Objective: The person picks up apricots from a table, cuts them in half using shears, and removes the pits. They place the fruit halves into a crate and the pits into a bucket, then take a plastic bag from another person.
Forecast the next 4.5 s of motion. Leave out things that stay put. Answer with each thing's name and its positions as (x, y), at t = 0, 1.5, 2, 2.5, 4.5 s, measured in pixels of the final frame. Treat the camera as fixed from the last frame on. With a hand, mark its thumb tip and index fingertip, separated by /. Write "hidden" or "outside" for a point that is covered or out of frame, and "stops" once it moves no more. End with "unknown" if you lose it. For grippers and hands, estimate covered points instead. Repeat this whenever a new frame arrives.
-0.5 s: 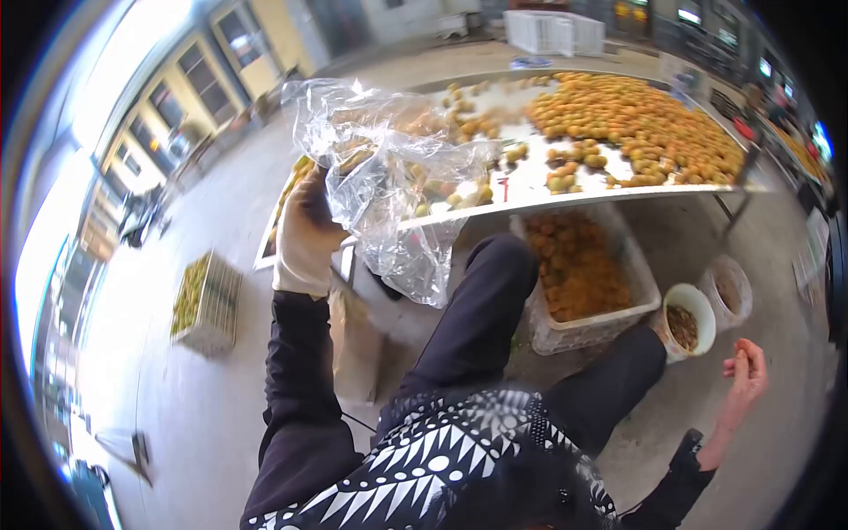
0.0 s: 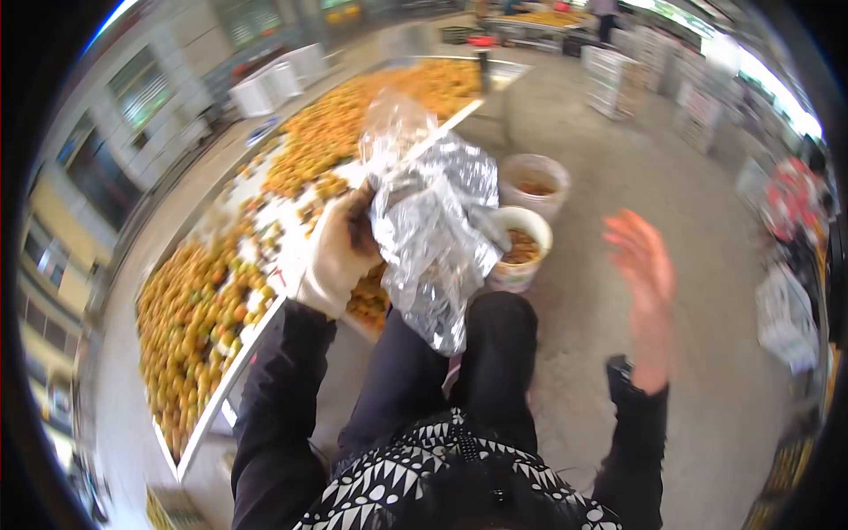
left hand: (380, 206)/(399, 181) (510, 289)/(519, 296) (545, 299)/(552, 307) (539, 294)/(542, 301) (547, 200)/(610, 182)

